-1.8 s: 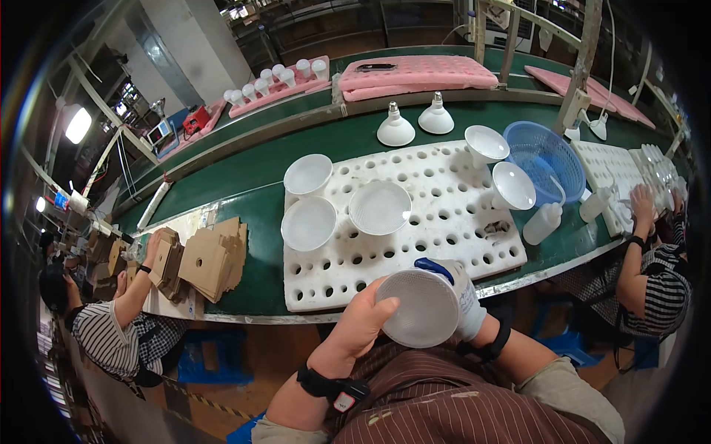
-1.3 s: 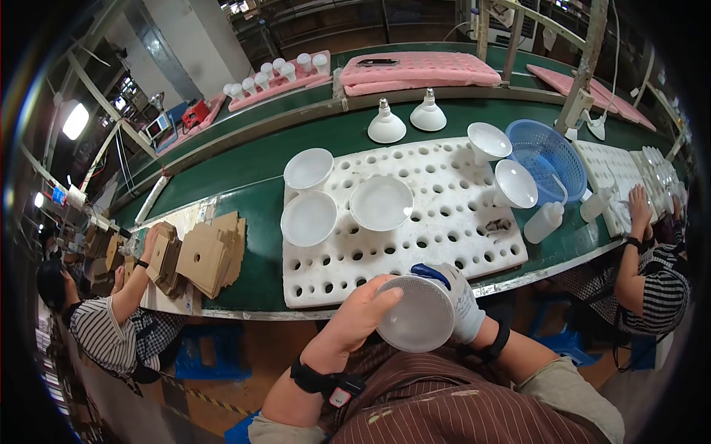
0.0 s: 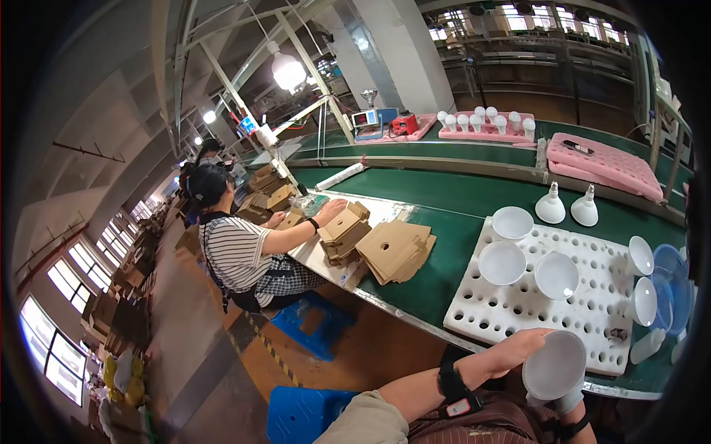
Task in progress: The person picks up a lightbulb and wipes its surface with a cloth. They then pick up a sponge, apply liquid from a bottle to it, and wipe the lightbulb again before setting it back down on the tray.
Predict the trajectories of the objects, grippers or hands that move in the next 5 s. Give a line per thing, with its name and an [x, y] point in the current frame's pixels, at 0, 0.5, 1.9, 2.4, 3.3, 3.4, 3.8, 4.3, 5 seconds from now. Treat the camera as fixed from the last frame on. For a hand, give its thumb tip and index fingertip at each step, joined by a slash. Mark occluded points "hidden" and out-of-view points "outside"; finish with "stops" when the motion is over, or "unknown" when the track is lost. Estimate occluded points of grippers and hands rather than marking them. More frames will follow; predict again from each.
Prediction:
white reflector lightbulb: [554, 364] [551, 375] [528, 325] [529, 376] [522, 347] [518, 346] [534, 344] [524, 347] [522, 350]
white cloth: [535, 400] hidden [569, 378] [551, 375] [592, 319] [593, 308] stops
left hand: [549, 339]/[562, 338] [553, 345]/[566, 345] [547, 350]/[565, 332] [531, 377]/[537, 366] [516, 321]/[532, 327] [513, 319]/[531, 324] [527, 350]/[537, 322] [524, 340]/[528, 322] [521, 331]/[529, 324]
right hand: [554, 354]/[550, 334] [534, 363]/[530, 340] [582, 355]/[592, 326] [557, 319]/[554, 318] [590, 295]/[601, 270] [595, 295]/[608, 263] [542, 353]/[554, 322] [532, 358]/[546, 325] [529, 360]/[545, 327]

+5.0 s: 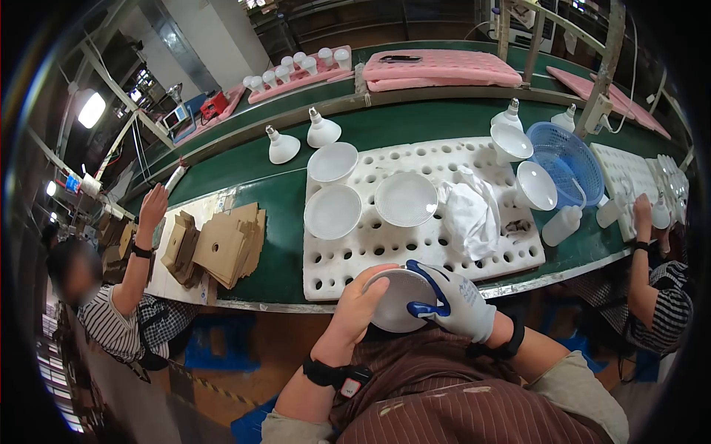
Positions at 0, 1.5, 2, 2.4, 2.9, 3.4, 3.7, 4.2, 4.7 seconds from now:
white reflector lightbulb: [399, 300] [406, 307] [404, 307] [407, 307] [412, 305] [417, 297] [417, 300] [415, 297] [415, 272]
left hand: [386, 281]/[395, 266] [398, 287]/[407, 271] [392, 278]/[404, 269] [392, 283]/[402, 271] [391, 292]/[404, 273] [392, 288]/[404, 268] [406, 282]/[410, 270] [409, 302]/[409, 273] [416, 283]/[402, 246]
right hand: [413, 309]/[415, 264] [416, 317]/[418, 270] [412, 320]/[412, 272] [416, 317]/[415, 273] [423, 314]/[421, 268] [429, 304]/[426, 262] [427, 307]/[424, 265] [431, 300]/[429, 262] [461, 229]/[460, 214]

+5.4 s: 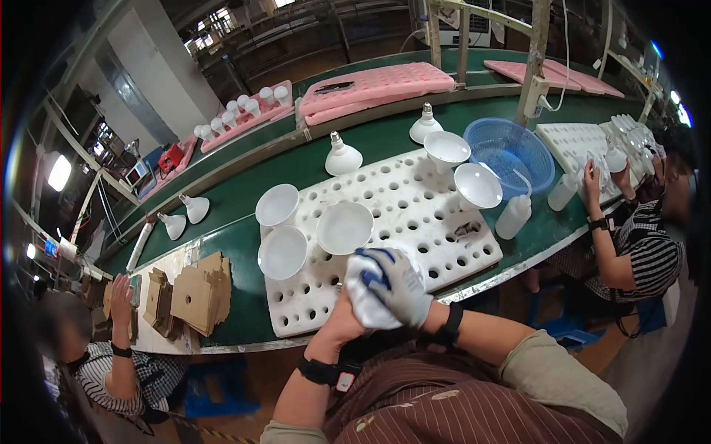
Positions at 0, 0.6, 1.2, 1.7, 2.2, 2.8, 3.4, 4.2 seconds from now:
white reflector lightbulb: [361, 302] [366, 314] [367, 319] [376, 319] [378, 319] [407, 312] [417, 315] [397, 318]
white cloth: [370, 293] [368, 295] [419, 213] [423, 222] stops
left hand: [389, 319]/[374, 273] [384, 324]/[374, 291] [348, 343]/[357, 290] [365, 323]/[364, 286] [335, 294]/[353, 295] [378, 307]/[383, 283] [392, 323]/[398, 285] [395, 314]/[375, 281]
right hand: [370, 274]/[367, 254] [365, 297]/[358, 265] [405, 248]/[406, 219] [392, 311]/[377, 287] [395, 282]/[387, 283] [416, 277]/[406, 285] [402, 321]/[389, 292] [406, 271]/[395, 280]

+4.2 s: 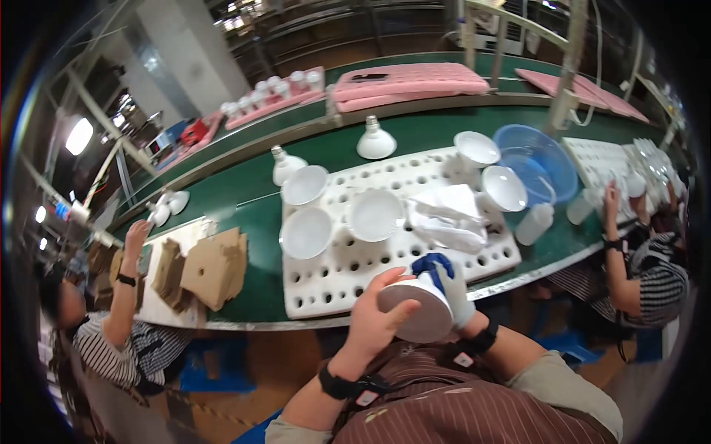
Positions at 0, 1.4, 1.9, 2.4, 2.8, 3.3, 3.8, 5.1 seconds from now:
white reflector lightbulb: [417, 309] [422, 292] [425, 296] [415, 291] [399, 271] [413, 289] [412, 293] [375, 286]
white cloth: [447, 218] [447, 218] [447, 218] [447, 218] [434, 213] [404, 250] [400, 250] [443, 212]
left hand: [418, 303]/[400, 270] [393, 267]/[402, 264] [422, 347]/[405, 258] [422, 325]/[406, 254] [403, 286]/[403, 264] [406, 289]/[404, 275] [402, 287]/[401, 277] [371, 289]/[361, 256]
right hand: [430, 264]/[418, 271] [424, 267]/[411, 268] [425, 281]/[407, 276] [418, 273]/[394, 272] [443, 229]/[441, 212] [417, 248]/[413, 231] [415, 241]/[415, 228] [387, 304]/[388, 261]

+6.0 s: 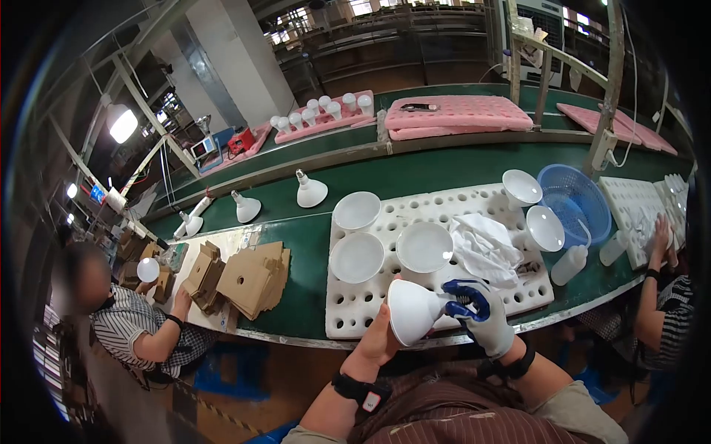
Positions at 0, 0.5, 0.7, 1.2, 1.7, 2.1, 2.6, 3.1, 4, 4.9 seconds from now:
white rectangular sponge: [556, 217] [556, 217] [556, 217] [556, 217] [556, 217] [556, 217] [556, 217] [576, 194] [433, 295] [440, 309]
left hand: [387, 302]/[403, 278] [386, 326]/[386, 276] [380, 324]/[390, 280] [393, 344]/[399, 282] [406, 354]/[396, 283] [413, 333]/[396, 278] [407, 329]/[388, 278] [405, 330]/[386, 281] [420, 334]/[402, 276] [422, 336]/[406, 278]
right hand: [449, 305]/[450, 284] [440, 316]/[431, 300] [443, 324]/[436, 301] [452, 332]/[447, 308] [454, 332]/[444, 306] [591, 246]/[600, 225] [556, 216]/[559, 202] [576, 190]/[568, 190] [438, 327]/[432, 293] [451, 331]/[441, 300]

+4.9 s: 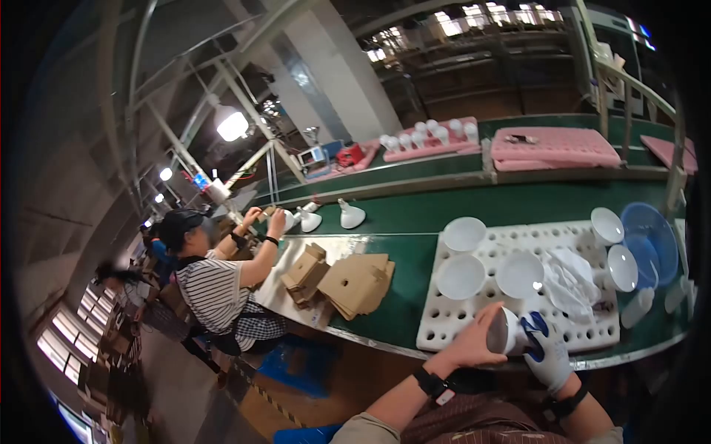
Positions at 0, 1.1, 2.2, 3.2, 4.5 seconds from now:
white rectangular sponge: [523, 332] [533, 321] [556, 315] [535, 325] [538, 325]
left hand: [501, 357]/[499, 301] [517, 351]/[510, 304] [516, 361]/[517, 299] [521, 360]/[513, 301] [522, 359]/[519, 300]
right hand: [527, 356]/[525, 325] [531, 353]/[537, 320] [551, 337]/[553, 307] [529, 356]/[531, 321] [534, 352]/[536, 322]

